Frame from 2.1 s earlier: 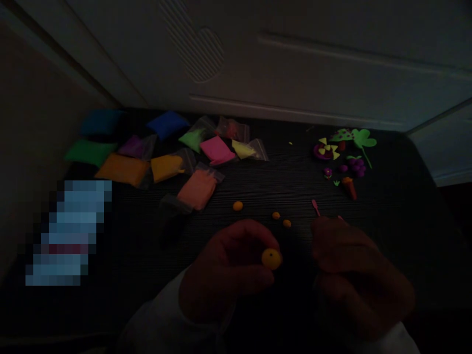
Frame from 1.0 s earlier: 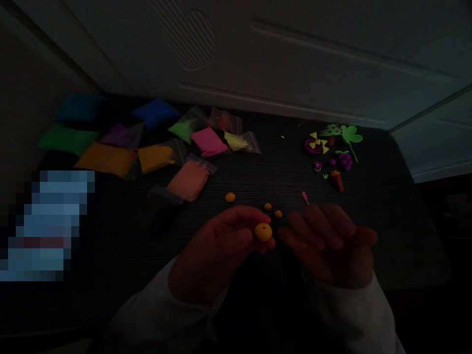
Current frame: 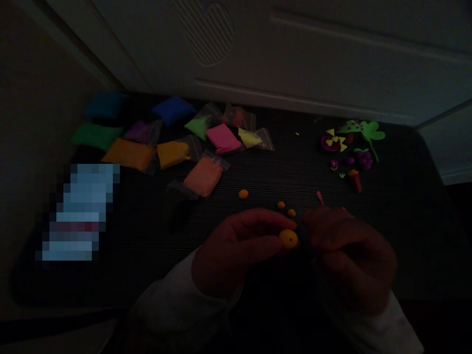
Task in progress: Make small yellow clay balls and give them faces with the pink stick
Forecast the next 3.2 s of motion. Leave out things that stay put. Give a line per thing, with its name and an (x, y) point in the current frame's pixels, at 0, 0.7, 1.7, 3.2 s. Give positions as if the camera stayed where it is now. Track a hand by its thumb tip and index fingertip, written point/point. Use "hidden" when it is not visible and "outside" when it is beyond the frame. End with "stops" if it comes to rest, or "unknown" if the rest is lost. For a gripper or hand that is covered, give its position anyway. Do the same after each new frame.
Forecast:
yellow clay ball with black eyes: (288, 238) (290, 245) stops
left hand: (288, 244)/(293, 227) (292, 255)/(290, 237) (293, 260)/(294, 234) (296, 263)/(295, 235)
right hand: (323, 260)/(323, 249) (317, 275)/(317, 260) (305, 271)/(311, 259) (296, 264)/(302, 254)

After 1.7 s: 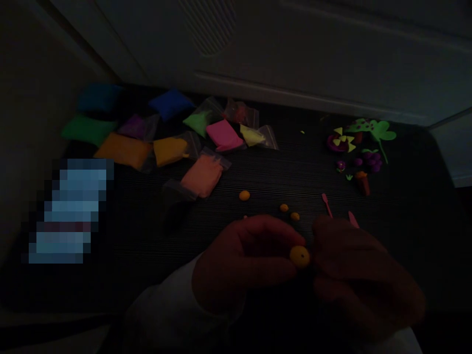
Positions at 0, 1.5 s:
right hand: (314, 289)/(322, 277) (303, 279)/(312, 271)

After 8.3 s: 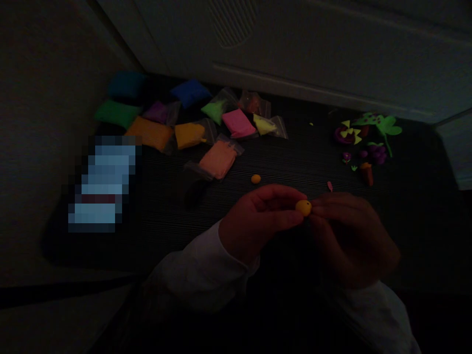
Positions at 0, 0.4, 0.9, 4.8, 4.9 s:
yellow clay ball with black eyes: (304, 207) (304, 207) (299, 201) (290, 191) (286, 190)
left hand: (308, 220)/(304, 200) (307, 218)/(303, 198) (297, 204)/(299, 193) (285, 195)/(290, 178) (280, 193)/(288, 178)
right hand: (309, 220)/(313, 211) (312, 220)/(312, 210) (343, 215)/(345, 208) unknown

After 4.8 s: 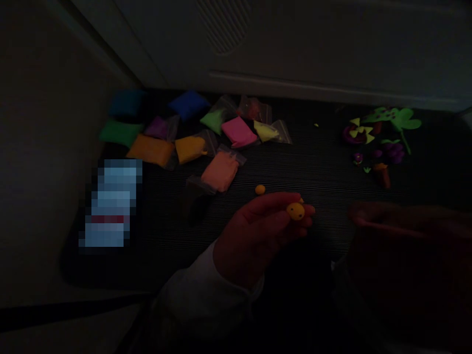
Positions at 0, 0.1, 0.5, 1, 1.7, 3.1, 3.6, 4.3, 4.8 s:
yellow clay ball with black eyes: (296, 210) (292, 209) (289, 204) (288, 206) hidden hidden hidden (297, 199) (296, 201)
thin pink sculpting stick: hidden (398, 222) (413, 199) (435, 210) hidden hidden hidden (314, 180) (317, 180)
left hand: (290, 215)/(296, 196) (286, 212)/(293, 197) (279, 203)/(287, 196) (279, 205)/(284, 195) unknown

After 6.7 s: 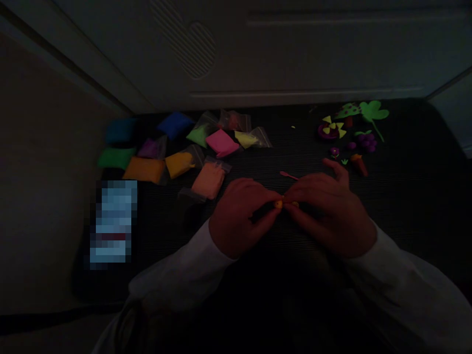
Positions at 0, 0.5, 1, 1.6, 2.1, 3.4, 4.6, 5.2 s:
left hand: (277, 211)/(283, 203) (276, 213)/(280, 206) (273, 213)/(277, 205) (275, 210)/(276, 196) (269, 203)/(274, 194) (258, 232)/(286, 170) (215, 214)/(281, 190) (212, 204)/(259, 183)
right hand: (290, 207)/(286, 205) (302, 201)/(298, 196) (313, 197)/(313, 199) (323, 198)/(319, 200) (327, 205)/(325, 208) (310, 325)/(288, 305) (364, 281)/(355, 257) (363, 215)/(366, 214)

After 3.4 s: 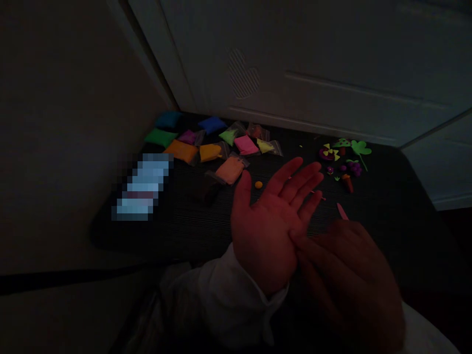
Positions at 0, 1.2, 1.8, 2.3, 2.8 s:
pink plastic clay knife: (344, 213) (344, 213) (345, 217) (302, 256) (303, 259)
left hand: (277, 190)/(302, 151) (251, 173)/(298, 161) (245, 172)/(281, 162) (262, 183)/(312, 177) (269, 185)/(318, 178)
right hand: (302, 261)/(291, 238) (342, 243)/(337, 221) (347, 221)/(350, 222) (331, 264)/(310, 263) (322, 265)/(309, 266)

